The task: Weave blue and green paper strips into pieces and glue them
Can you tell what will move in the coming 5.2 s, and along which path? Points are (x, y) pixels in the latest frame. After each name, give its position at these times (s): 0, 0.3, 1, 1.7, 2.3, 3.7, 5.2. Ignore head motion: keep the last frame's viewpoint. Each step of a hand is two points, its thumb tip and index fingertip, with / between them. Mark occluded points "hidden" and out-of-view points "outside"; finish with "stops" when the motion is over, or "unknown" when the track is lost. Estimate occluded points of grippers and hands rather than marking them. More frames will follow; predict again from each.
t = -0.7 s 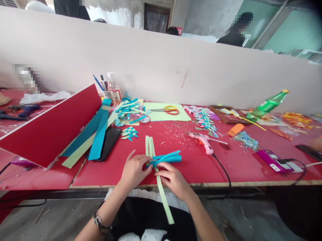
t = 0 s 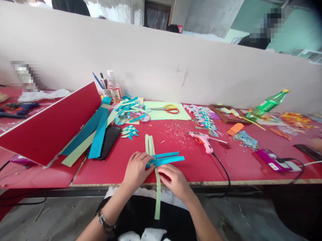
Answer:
left hand: (153, 165)/(154, 159) (153, 165)/(154, 161) (158, 164)/(151, 168) (152, 159)/(152, 160) (154, 155)/(151, 161) (150, 153)/(146, 162) (149, 166)/(153, 162)
right hand: (162, 176)/(155, 173) (171, 167)/(165, 163) (165, 157)/(162, 160) (166, 154)/(163, 155) (156, 152)/(153, 152) (157, 161)/(157, 165) (157, 169)/(155, 164)

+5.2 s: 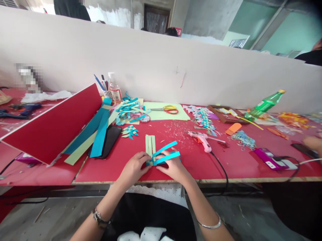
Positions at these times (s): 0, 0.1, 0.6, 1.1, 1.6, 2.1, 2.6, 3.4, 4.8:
right hand: (157, 167)/(155, 163) (164, 165)/(163, 162) (157, 166)/(154, 161) (157, 164)/(155, 159) (157, 164)/(154, 161) (158, 163)/(159, 160) (160, 161)/(159, 162) (160, 161)/(156, 157) (153, 135)/(155, 137)

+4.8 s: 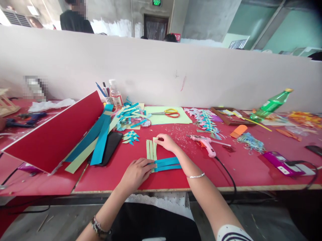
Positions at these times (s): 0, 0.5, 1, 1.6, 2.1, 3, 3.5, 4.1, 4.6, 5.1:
right hand: (154, 140)/(156, 143) (151, 143)/(157, 146) (153, 142)/(151, 142) (153, 142)/(151, 139) (154, 142)/(151, 140) (154, 142)/(151, 141) (154, 143)/(151, 141) (156, 174)/(154, 162) (155, 171)/(154, 164) (164, 167)/(161, 167)

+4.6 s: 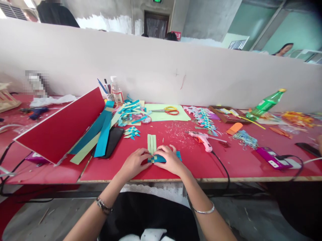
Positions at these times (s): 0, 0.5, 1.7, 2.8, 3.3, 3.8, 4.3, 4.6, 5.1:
pink hot glue gun: (203, 139) (203, 139) (203, 139) (203, 139) (203, 139) (203, 138) (188, 145) (178, 151) (177, 151)
left hand: (151, 162)/(154, 158) (155, 161)/(153, 159) (153, 156)/(151, 161) (156, 158)/(156, 161) (154, 154)/(150, 162) (152, 155)/(147, 164) stops
right hand: (155, 163)/(154, 157) (163, 160)/(161, 159) (202, 142)/(208, 142) (165, 153)/(162, 155) (179, 145)/(178, 140) (201, 142)/(205, 142) (187, 158)/(193, 147) (180, 162)/(184, 151) (181, 161)/(182, 152)

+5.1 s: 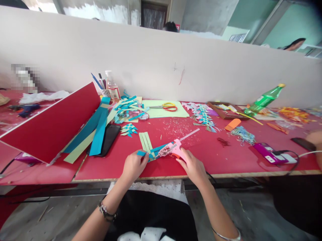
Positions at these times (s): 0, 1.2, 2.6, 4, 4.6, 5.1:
pink hot glue gun: (175, 148) (186, 147) (183, 146) (196, 145) (210, 144) (210, 146)
right hand: (178, 158)/(180, 149) (191, 157)/(191, 148) (185, 158)/(189, 147) (202, 155)/(203, 147) (208, 151)/(215, 145) (167, 166)/(160, 157)

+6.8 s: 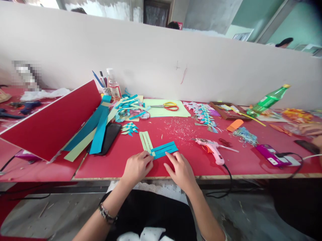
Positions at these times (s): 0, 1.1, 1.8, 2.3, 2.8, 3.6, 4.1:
left hand: (150, 160)/(152, 160) (150, 162)/(153, 161) (149, 162)/(153, 161) (153, 155)/(153, 144) (152, 146)/(152, 148) (148, 146)/(151, 150) (149, 147)/(152, 151)
right hand: (167, 163)/(166, 152) (174, 163)/(172, 154) (168, 146)/(168, 147) (162, 140)/(165, 144) (196, 141)/(196, 143) (154, 160)/(153, 149) (195, 146)/(197, 142)

